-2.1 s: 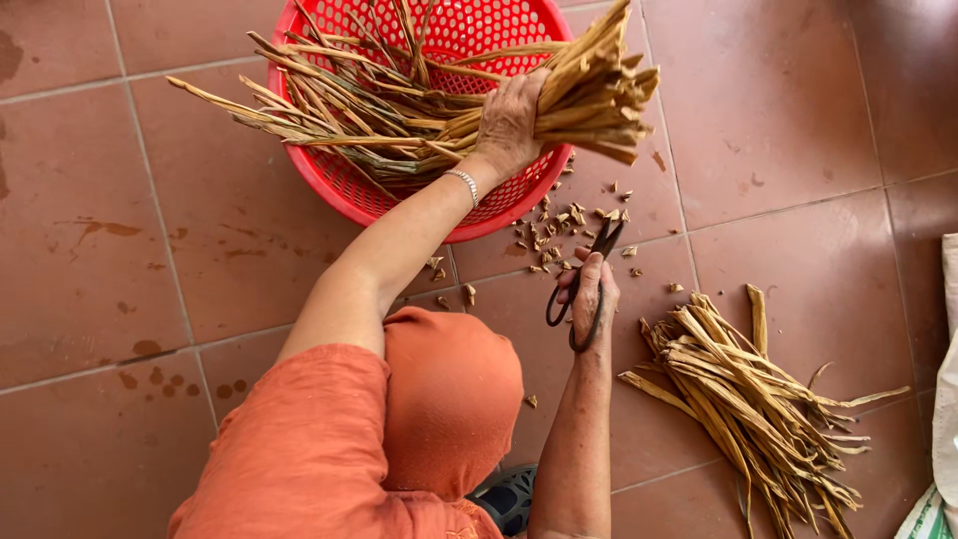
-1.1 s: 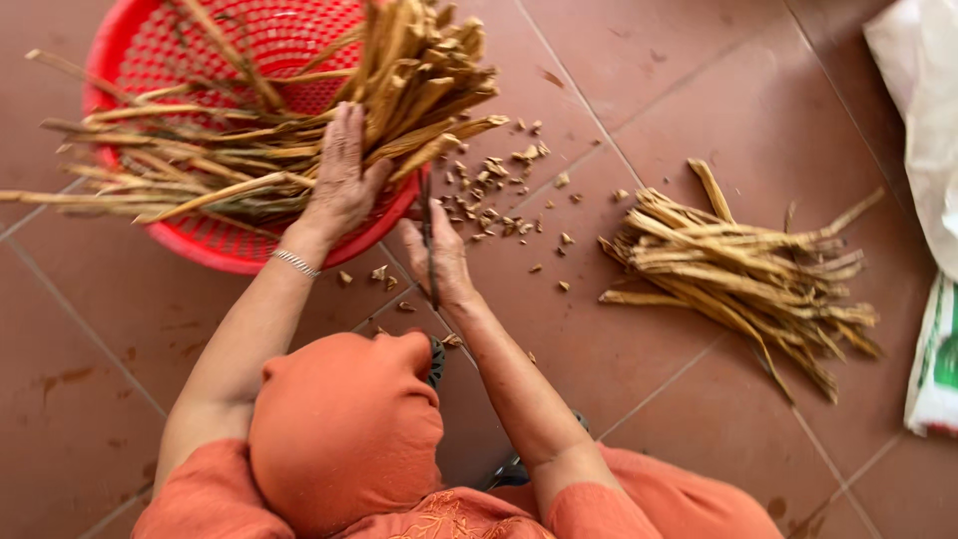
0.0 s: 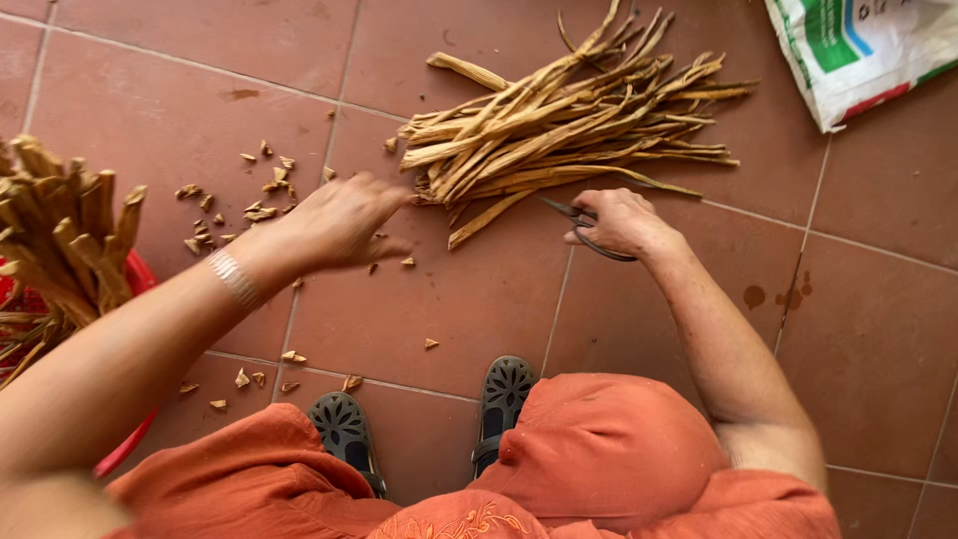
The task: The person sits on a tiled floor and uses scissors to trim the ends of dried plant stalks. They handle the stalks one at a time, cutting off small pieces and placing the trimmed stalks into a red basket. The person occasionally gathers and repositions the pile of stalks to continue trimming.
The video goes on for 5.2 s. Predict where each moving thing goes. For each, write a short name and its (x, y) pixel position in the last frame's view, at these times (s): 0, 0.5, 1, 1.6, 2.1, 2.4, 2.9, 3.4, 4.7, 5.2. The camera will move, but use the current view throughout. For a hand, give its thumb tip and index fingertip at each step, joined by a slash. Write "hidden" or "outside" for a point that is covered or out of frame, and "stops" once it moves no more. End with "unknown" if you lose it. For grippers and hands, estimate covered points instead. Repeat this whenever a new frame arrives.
black metal scissors: (584, 225) (589, 215) (584, 206) (579, 163) (486, 150) (464, 142) (397, 186) (354, 218) (400, 213) (502, 194)
bundle of dried stalks: (554, 132) (554, 132) (571, 139) (361, 89) outside outside outside outside (35, 299) (52, 295)
left hand: (407, 253)/(408, 196) (550, 158)/(519, 68) (522, 166)/(542, 115) (388, 60)/(408, 2) outside outside outside (66, 288)/outside (92, 281)/(21, 210) unknown
right hand: (566, 241)/(577, 210) (573, 224)/(587, 207) (570, 208)/(583, 189) (563, 178)/(570, 131) (473, 172)/(457, 118) (454, 163)/(436, 111) (390, 208)/(383, 172) (346, 241)/(343, 202) (399, 235)/(394, 197) (515, 206)/(503, 186)

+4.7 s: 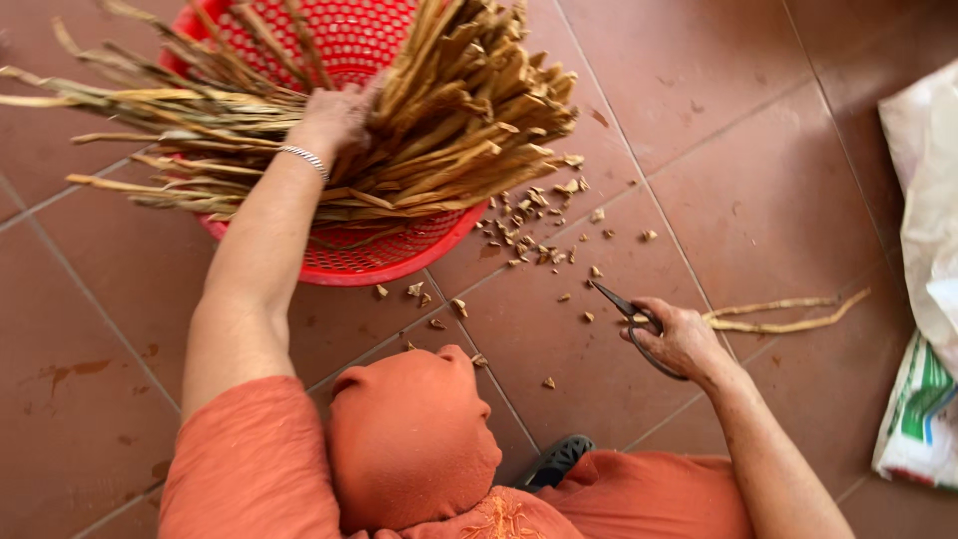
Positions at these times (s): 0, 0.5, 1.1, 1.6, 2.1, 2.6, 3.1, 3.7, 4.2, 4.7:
black metal scissors: (636, 319) (679, 354) (665, 349) (710, 329) (687, 305) (682, 309) (657, 306) (636, 320) (619, 325) (619, 318)
bundle of dried stalks: (359, 135) (393, 153) stops
pair of thin dried stalks: (778, 316) (778, 316) (778, 316) (661, 339) (617, 330) (562, 334) hidden hidden hidden hidden
right hand: (626, 334)/(637, 303) (681, 370)/(685, 351) (663, 352)/(670, 338) (681, 344)/(684, 320) (649, 315)/(662, 287) (657, 309)/(659, 288) (632, 309)/(635, 289) (613, 321)/(616, 306) (601, 319)/(596, 309) (599, 314)/(600, 287)

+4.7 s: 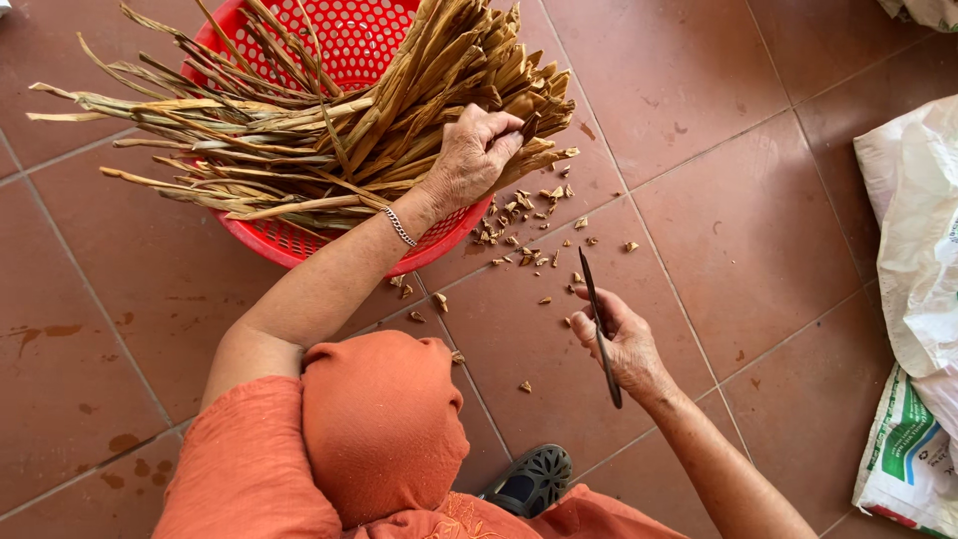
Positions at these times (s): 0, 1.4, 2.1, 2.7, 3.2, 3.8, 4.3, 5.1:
black metal scissors: (599, 322) (546, 252) (530, 276) (533, 336) (552, 431) (539, 425) outside outside
red plastic basket: (338, 132) (338, 132) (338, 132) (338, 132) (424, 289) (452, 281) (558, 350) (723, 457)
bundle of dried stalks: (371, 132) (371, 132) (371, 132) (371, 132) (458, 256) (474, 254) (590, 334) (773, 459)
left hand: (519, 140)/(521, 130) (520, 194)/(513, 202) (459, 258)/(452, 186) (445, 349)/(468, 287) (443, 370)/(479, 304) (487, 357)/(514, 291) unknown
right hand: (577, 316)/(581, 291) (573, 229)/(531, 246) (513, 261)/(510, 271) (519, 326)/(534, 323) (533, 429)/(554, 428) (536, 435)/(543, 426) outside outside

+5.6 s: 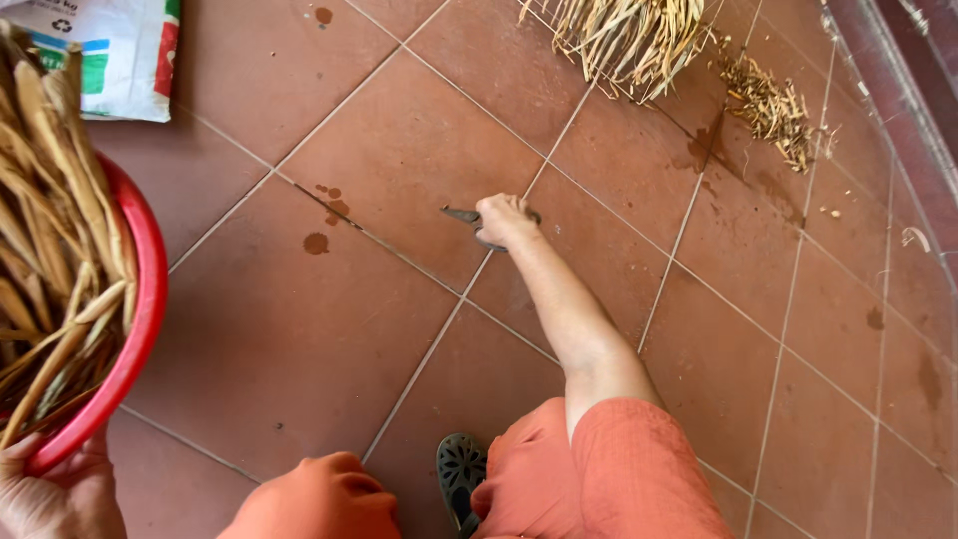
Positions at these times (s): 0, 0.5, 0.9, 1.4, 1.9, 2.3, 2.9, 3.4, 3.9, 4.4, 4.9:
black metal scissors: (482, 222) (446, 129) (494, 99) (661, 87) (680, 66) (652, 64) (490, 105) (307, 230) (169, 452) outside outside
red plastic basket: (67, 314) hidden hidden hidden hidden hidden (59, 479) outside outside outside outside
bundle of dried stalks: (57, 255) hidden hidden hidden hidden hidden (0, 479) outside outside outside outside
wire rack: (591, 67) (591, 67) (591, 67) (591, 67) (591, 67) (606, 64) (546, 99) (369, 184) (197, 351) (170, 445) (97, 463)
large pile of dried stalks: (626, 37) (626, 37) (626, 37) (626, 37) (626, 37) (622, 10) (535, 22) (304, 125) (86, 312) (58, 421) outside
left hand: (36, 434)/(15, 392) (313, 480)/(322, 444) (385, 404)/(386, 376) (558, 197)/(574, 171) (672, 34)/(690, 20) (639, 95)/(664, 68) (276, 475)/(249, 483) outside outside outside outside
right hand: (483, 228)/(482, 220) (446, 152)/(456, 132) (496, 110)/(494, 94) (660, 79)/(659, 72) (670, 76)/(689, 40) (646, 75)/(653, 56) (484, 117)/(490, 107) (306, 256)/(301, 230) (174, 479)/(158, 447) outside outside

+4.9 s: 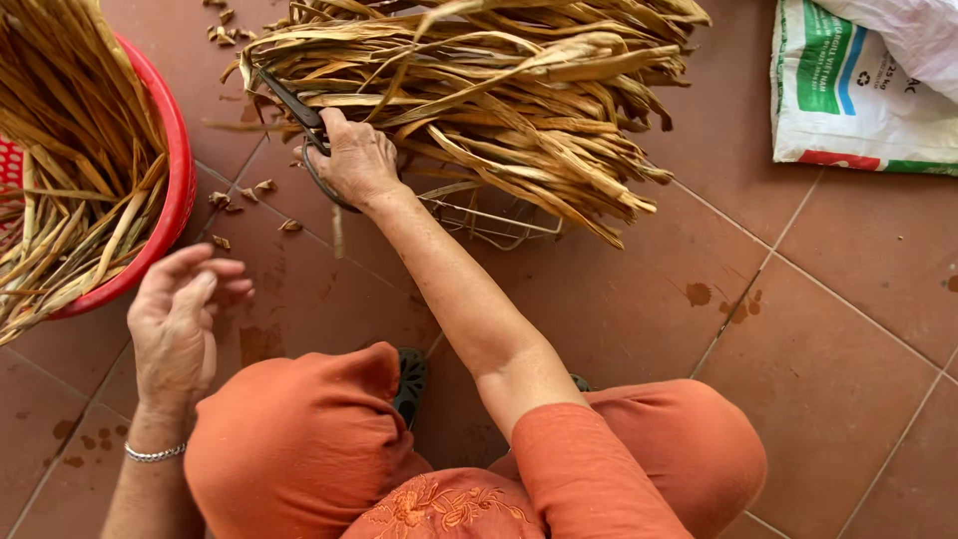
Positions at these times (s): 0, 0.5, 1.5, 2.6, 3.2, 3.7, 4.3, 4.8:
black metal scissors: (310, 132) (511, 169) (591, 137) (569, 148) (661, 169) (641, 150) (596, 128) (566, 134)
wire rack: (479, 172) (482, 152) stops
large pile of dried stalks: (479, 90) (506, 23) stops
left hand: (206, 277)/(209, 255) (471, 231)/(461, 233) (574, 65)/(589, 54) (567, 81)/(561, 95) (606, 22)/(597, 26) (565, 72)/(563, 79) (574, 67)/(568, 82) (561, 69)/(543, 83)
right hand: (297, 151)/(320, 130) (486, 154)/(476, 139) (605, 139)/(573, 94) (571, 144)/(541, 131) (723, 155)/(654, 123) (656, 121)/(632, 103) (560, 110)/(579, 80) (574, 120)/(536, 112)

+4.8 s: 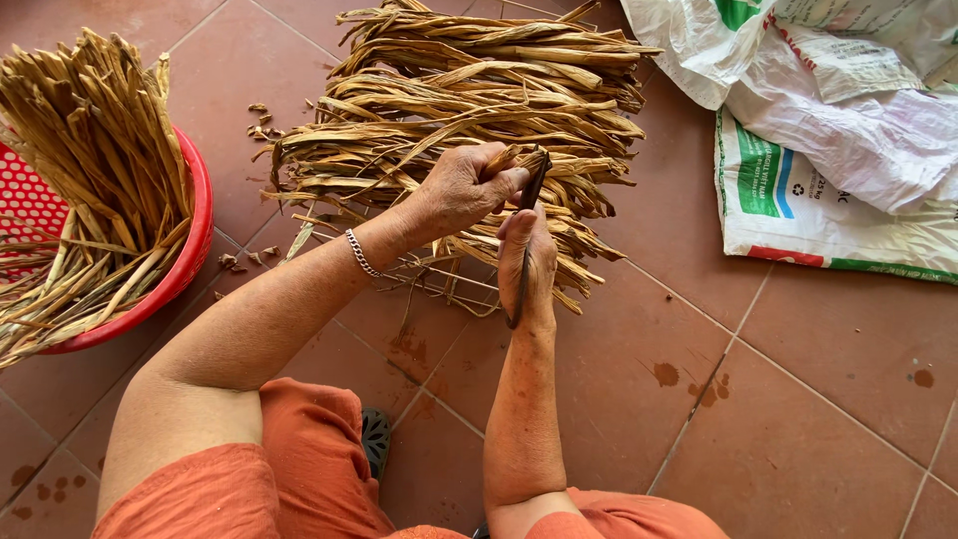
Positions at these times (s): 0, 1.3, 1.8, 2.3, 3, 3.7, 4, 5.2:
black metal scissors: (527, 225) (628, 264) (594, 251) (556, 239) (544, 242) (689, 298) (673, 293) (561, 237)
left hand: (521, 174)/(508, 184) (574, 159)/(575, 154) (573, 165)/(579, 154) (556, 183)/(553, 182) (551, 178)/(544, 189) (559, 224)/(555, 218) (537, 245)/(532, 233) (545, 170)/(546, 172)
right hand: (529, 212)/(505, 207) (668, 249)/(615, 233) (609, 227)/(581, 224) (556, 219)/(542, 203) (552, 230)/(520, 227) (735, 289)/(672, 265) (716, 281)/(661, 260) (550, 221)/(544, 197)

